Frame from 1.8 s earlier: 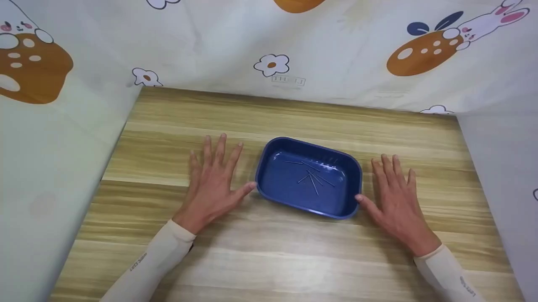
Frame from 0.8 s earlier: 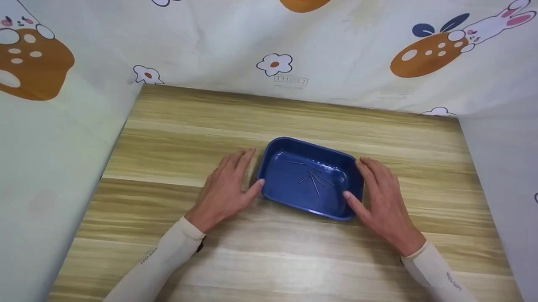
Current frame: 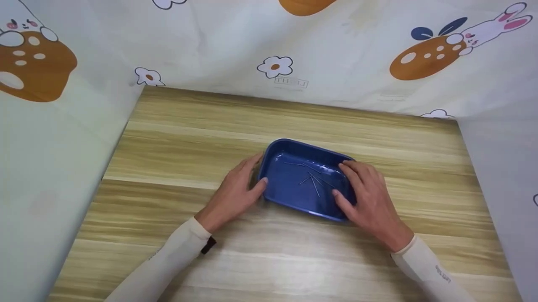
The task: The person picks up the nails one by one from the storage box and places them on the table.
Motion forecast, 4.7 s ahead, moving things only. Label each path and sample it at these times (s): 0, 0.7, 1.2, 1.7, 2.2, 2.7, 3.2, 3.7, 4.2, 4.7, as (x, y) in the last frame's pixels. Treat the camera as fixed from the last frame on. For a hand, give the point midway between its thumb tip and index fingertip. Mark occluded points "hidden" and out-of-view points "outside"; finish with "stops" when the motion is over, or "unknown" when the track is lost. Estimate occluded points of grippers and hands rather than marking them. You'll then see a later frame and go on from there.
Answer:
thin metal nail: (315, 186) (315, 186) (315, 186) (315, 186) (315, 186) (315, 186) (314, 183) (315, 183) (322, 178) (334, 174)
right hand: (334, 180) (325, 180) (316, 181) (311, 180) (312, 185) (312, 190) (315, 188) (317, 184) (324, 183) (337, 178)

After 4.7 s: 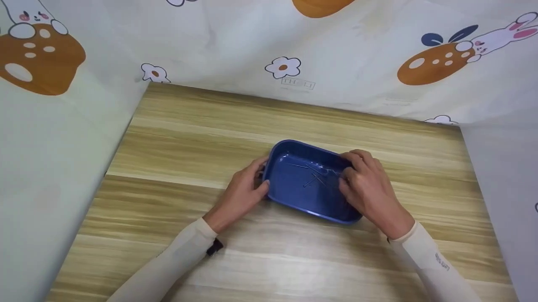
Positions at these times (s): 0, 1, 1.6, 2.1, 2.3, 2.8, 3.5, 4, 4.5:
thin metal nail: (339, 176) (364, 176) (371, 179) (372, 183) (371, 186) (372, 192) (372, 197) hidden hidden
right hand: (342, 180) (369, 182) (376, 187) (377, 190) (378, 193) (375, 197) (373, 200) (370, 195) (369, 190)

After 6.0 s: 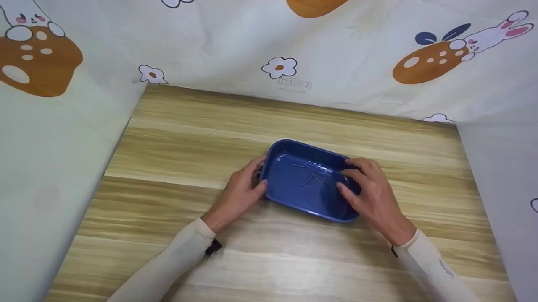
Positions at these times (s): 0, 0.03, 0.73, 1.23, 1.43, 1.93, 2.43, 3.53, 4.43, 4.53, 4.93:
thin metal nail: (307, 183) (307, 183) (307, 183) (307, 183) (307, 183) (307, 183) (307, 183) (307, 182) (313, 181) (316, 181) (327, 181)
right hand: (337, 182) (336, 182) (323, 182) (316, 184) (314, 182) (309, 182) (305, 184) (306, 181) (314, 183) (316, 183) (328, 181)

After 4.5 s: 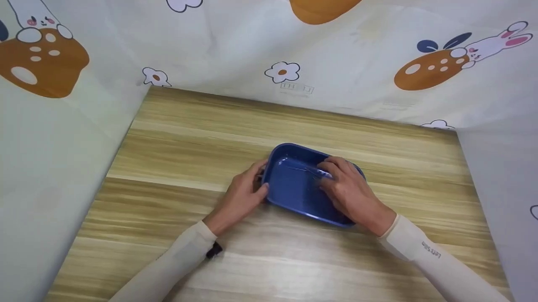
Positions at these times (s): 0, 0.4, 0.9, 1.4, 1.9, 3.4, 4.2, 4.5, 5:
thin metal nail: (318, 185) (329, 185) (344, 185) (354, 187) (363, 189) (379, 190) (376, 191) (376, 191) hidden
right hand: (317, 187) (329, 186) (346, 185) (358, 188) (365, 191) (377, 191) (376, 193) (376, 192) (373, 185)

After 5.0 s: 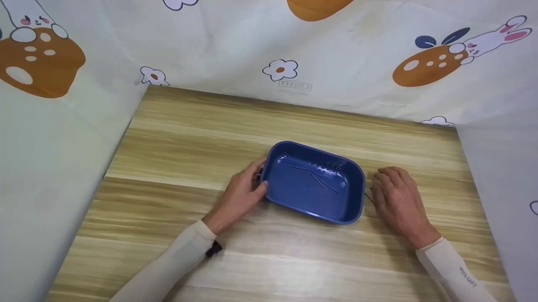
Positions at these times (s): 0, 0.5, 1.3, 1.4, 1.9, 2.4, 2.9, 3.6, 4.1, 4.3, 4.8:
left hand: (264, 172) (264, 172) (264, 172) (264, 172) (264, 169) (269, 169) (285, 170) (298, 180) (306, 184) (308, 185) (312, 184)
right hand: (372, 182) (366, 180) (354, 184) stops

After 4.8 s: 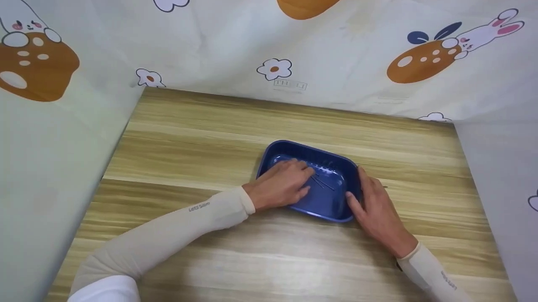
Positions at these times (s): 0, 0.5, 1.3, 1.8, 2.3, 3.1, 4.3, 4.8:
thin metal nail: (318, 181) (318, 181) (318, 181) hidden hidden hidden (320, 171) (316, 168)
left hand: (308, 183) (310, 183) (312, 182) (310, 179) (312, 181) (310, 184) (306, 177) (294, 170)

